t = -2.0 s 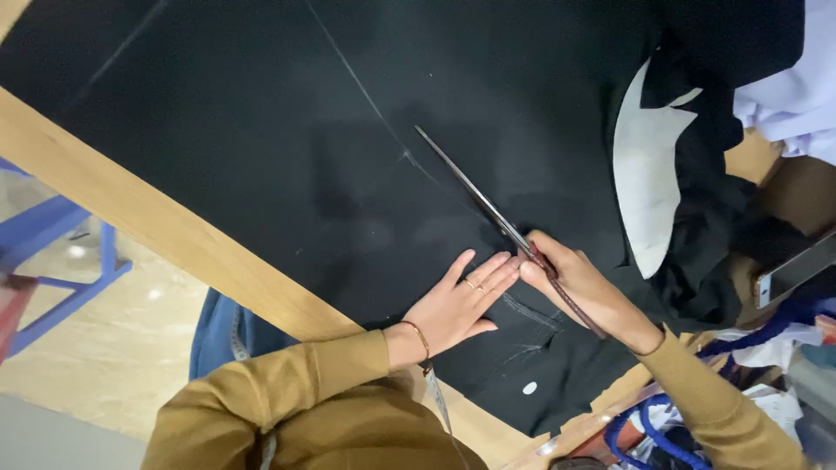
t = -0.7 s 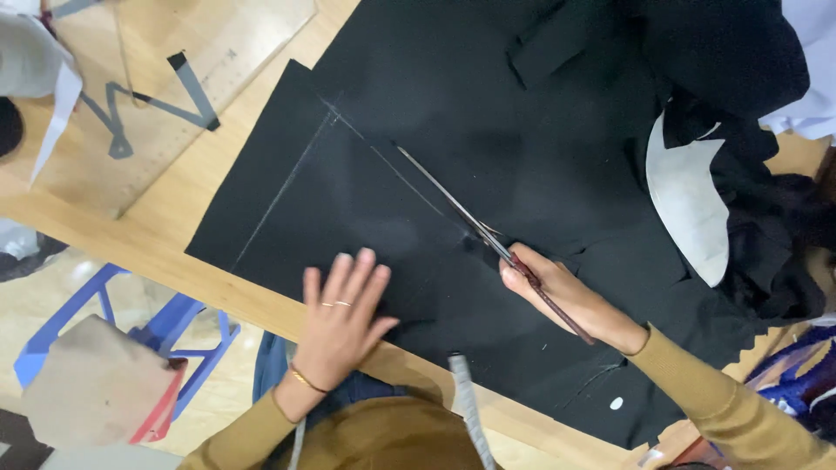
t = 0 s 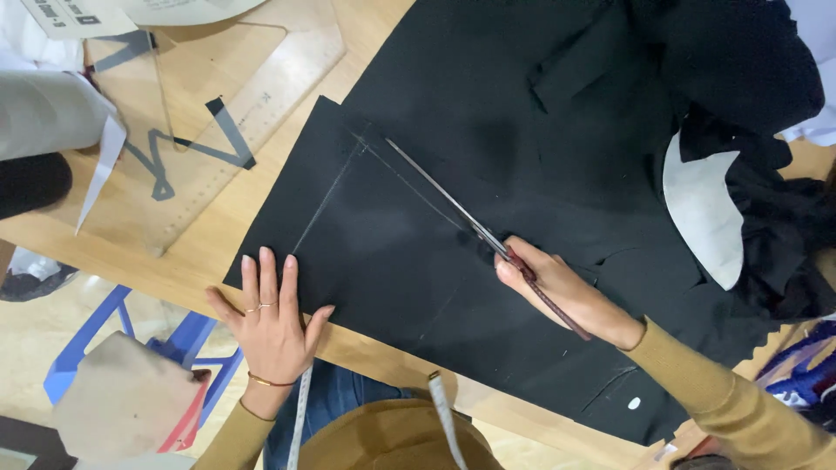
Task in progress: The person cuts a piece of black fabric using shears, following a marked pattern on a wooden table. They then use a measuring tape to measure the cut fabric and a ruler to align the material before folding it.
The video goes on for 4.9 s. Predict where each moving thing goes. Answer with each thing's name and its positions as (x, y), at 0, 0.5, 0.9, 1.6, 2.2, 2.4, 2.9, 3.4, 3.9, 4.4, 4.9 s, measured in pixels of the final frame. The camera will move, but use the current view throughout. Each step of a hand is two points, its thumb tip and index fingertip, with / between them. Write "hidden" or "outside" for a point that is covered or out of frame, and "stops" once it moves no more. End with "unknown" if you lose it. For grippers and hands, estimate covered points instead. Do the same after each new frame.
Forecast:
red-handled tailor's shears: (490, 240) (467, 218) (461, 214) (582, 193) outside outside (198, 461) (187, 397) (195, 379) (200, 376) (223, 340)
chalk-marked black fabric panel: (425, 287) (426, 286) (426, 288) (444, 296) (452, 298) (453, 299) (453, 299) (436, 303) (424, 307) (427, 306) (436, 301)
large black fabric sheet: (568, 131) (568, 131) (568, 131) (630, 167) (420, 212) stops
left hand: (332, 305)/(297, 256) (331, 305)/(289, 256) (331, 305)/(288, 257) (286, 307)/(255, 253) (280, 323)/(254, 267) (215, 336)/(204, 275) (194, 294)/(209, 282) (236, 292)/(212, 304) (235, 292)/(207, 307) (235, 292)/(210, 306) (232, 293)/(226, 305)
right hand: (486, 260)/(499, 282) (471, 252)/(480, 255) (466, 245)/(474, 255) (570, 213)/(548, 235) outside outside outside/(194, 433) (146, 461)/(170, 386) (157, 438)/(173, 372) (166, 419)/(157, 398) (205, 374)/(174, 364)

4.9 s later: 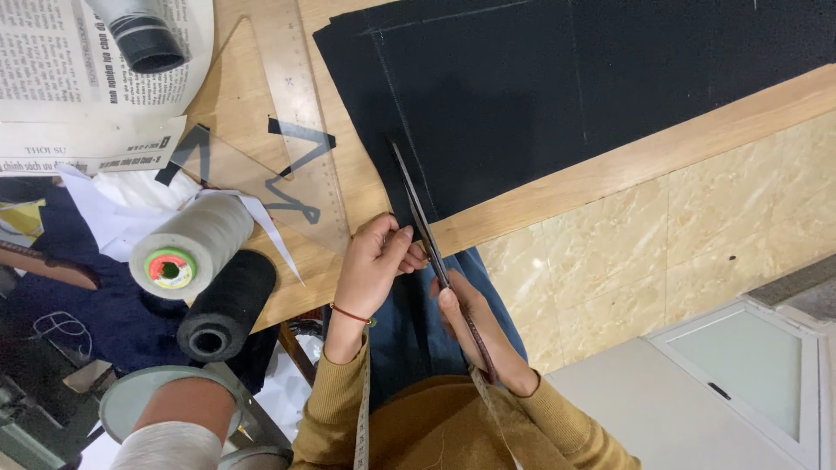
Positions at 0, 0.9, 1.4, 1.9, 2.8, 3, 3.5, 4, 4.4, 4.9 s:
red-handled tailor's shears: (435, 258) (419, 220) (412, 198) (408, 187) (398, 157) (395, 156) (485, 192) (775, 34) (761, 78) outside
chalk-marked black fabric panel: (562, 85) (561, 77) (565, 74) (567, 78) (569, 82) (570, 79) (619, 62) (637, 53) (650, 73) (609, 99)
narrow black fabric strip: (368, 131) (372, 126) (374, 126) (368, 125) (364, 124) (364, 122) (337, 105) stops
left hand: (408, 229)/(413, 241) (394, 227)/(392, 237) (388, 230)/(388, 237) (387, 233)/(386, 237) (389, 235)/(387, 239) (389, 232)/(387, 235) (349, 164)/(294, 138) (646, 86)/(617, 32) (657, 105)/(615, 60) (675, 44)/(631, 15)
right hand: (447, 284)/(424, 299) (430, 244)/(398, 256) (421, 220)/(397, 245) (412, 203)/(398, 240) (407, 181)/(386, 214) (406, 180)/(390, 217) (500, 243)/(496, 245) (760, 89)/(789, 54) (765, 126)/(772, 90) outside

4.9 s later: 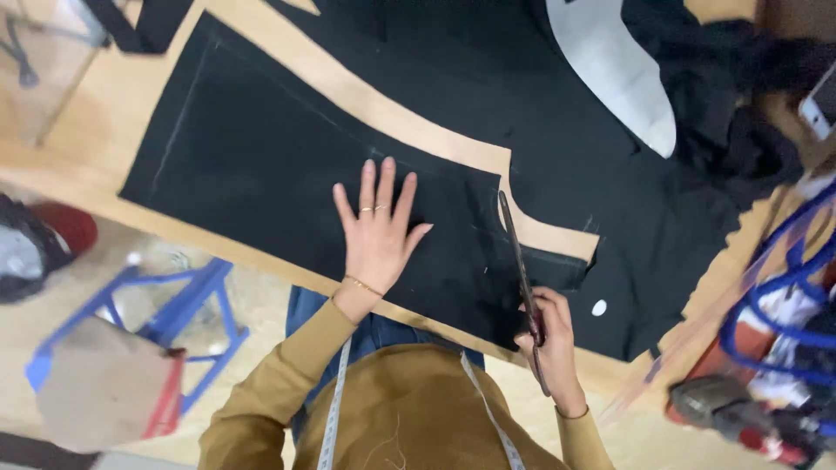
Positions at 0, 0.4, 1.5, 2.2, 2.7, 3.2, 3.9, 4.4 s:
red-handled tailor's shears: (525, 290) (581, 234) (513, 195) (509, 193) (482, 192) (473, 190) (500, 159) (569, 124)
chalk-marked black fabric panel: (340, 202) (333, 226) (337, 215) (337, 215) (338, 213) (337, 212) (338, 216) (343, 213)
left hand: (431, 221)/(412, 174) (500, 197)/(467, 177) (462, 197)/(460, 192) (458, 201)/(457, 194) (456, 204)/(456, 198) (455, 207)/(454, 200) (474, 204)/(456, 188) (332, 216)/(310, 200)
right hand: (515, 334)/(521, 308) (579, 275)/(574, 254) (525, 215)/(499, 190) (524, 213)/(503, 204) (493, 204)/(474, 204) (486, 205)/(473, 216) (515, 180)/(495, 180) (567, 170)/(594, 124)

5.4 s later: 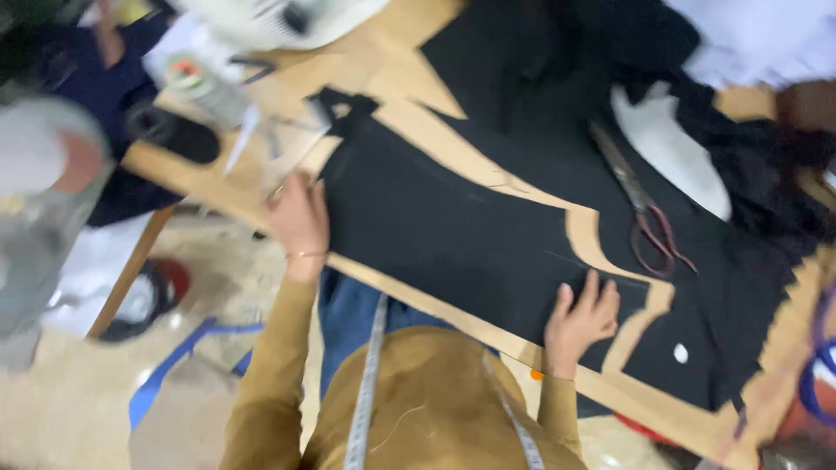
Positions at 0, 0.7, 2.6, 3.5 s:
chalk-marked black fabric panel: (464, 242) (459, 237) (509, 207) (509, 207)
second black fabric garment piece: hidden hidden (589, 232) (426, 277)
left hand: (318, 185)/(308, 183) (415, 230)/(400, 185) (587, 252)/(578, 253) (321, 213)/(337, 238)
right hand: (566, 287)/(593, 274) (564, 284)/(589, 270) (664, 292)/(609, 263) (500, 337)/(499, 314)

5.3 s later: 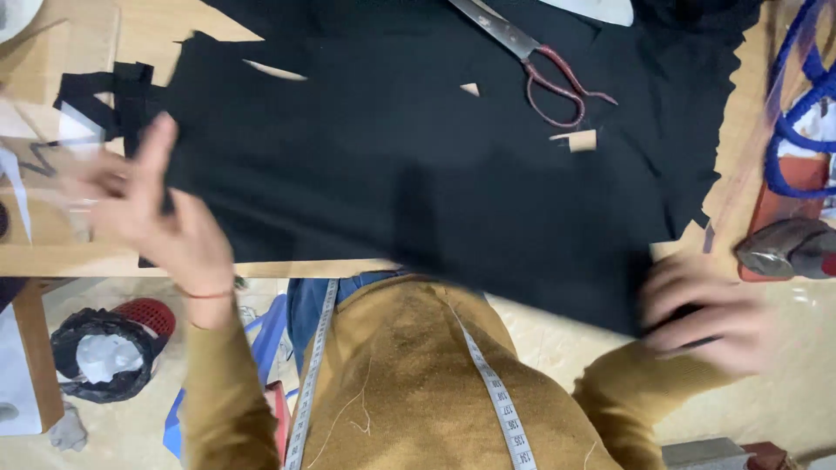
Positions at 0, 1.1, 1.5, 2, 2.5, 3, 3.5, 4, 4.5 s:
second black fabric garment piece: (405, 183) (447, 189) (381, 206) (374, 198) (384, 203) (388, 202) (411, 196) (395, 200) (360, 185)
white measuring tape: (496, 392) (496, 392) (496, 392) (496, 392) (496, 392) (496, 392) (496, 392) (575, 208) (536, 271)
left hand: (171, 210)/(160, 121) (301, 196)/(299, 174) (242, 229)/(270, 193) (229, 269)/(248, 223) (386, 164)/(385, 127) (380, 151)/(380, 149) (424, 195)/(429, 155) (416, 198)/(422, 168) (495, 227)/(508, 211)
right hand: (687, 337)/(651, 346) (703, 204)/(712, 202) (531, 251)/(521, 245) (530, 233)/(529, 229) (503, 213)/(518, 207) (531, 193)/(551, 168) (524, 286)/(521, 278) (583, 194)/(576, 193) (521, 210)/(509, 202)

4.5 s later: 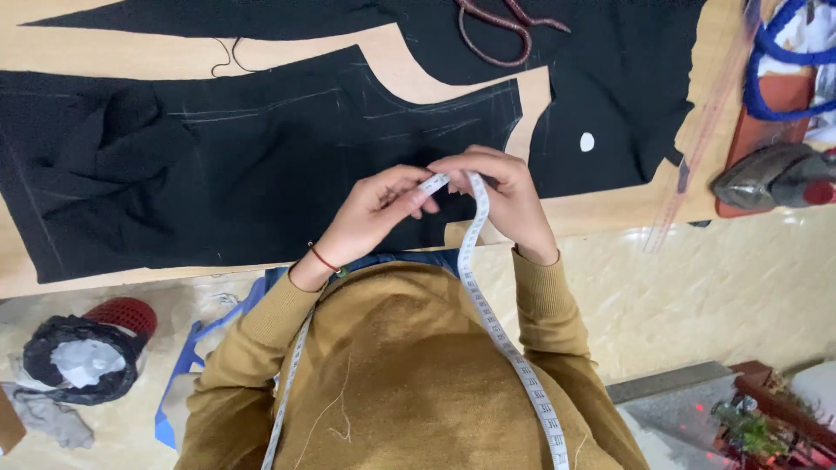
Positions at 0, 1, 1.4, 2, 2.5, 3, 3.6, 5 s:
white measuring tape: (473, 242) (502, 154) (465, 157) (454, 149) (376, 138) (388, 133) (384, 138) (447, 138)
left hand: (424, 196)/(438, 175) (399, 170)/(390, 158) (360, 125)/(330, 105) (356, 110)/(332, 94) (345, 107)/(331, 94) (346, 104)/(332, 93) (347, 103)/(336, 91) (402, 128)/(392, 138)
right hand: (446, 174)/(430, 166) (415, 166)/(410, 153) (371, 129)/(378, 136) (363, 123)/(372, 130) (388, 138)/(392, 138) (405, 127)/(413, 131) (403, 128)/(404, 129) (478, 127)/(478, 128)

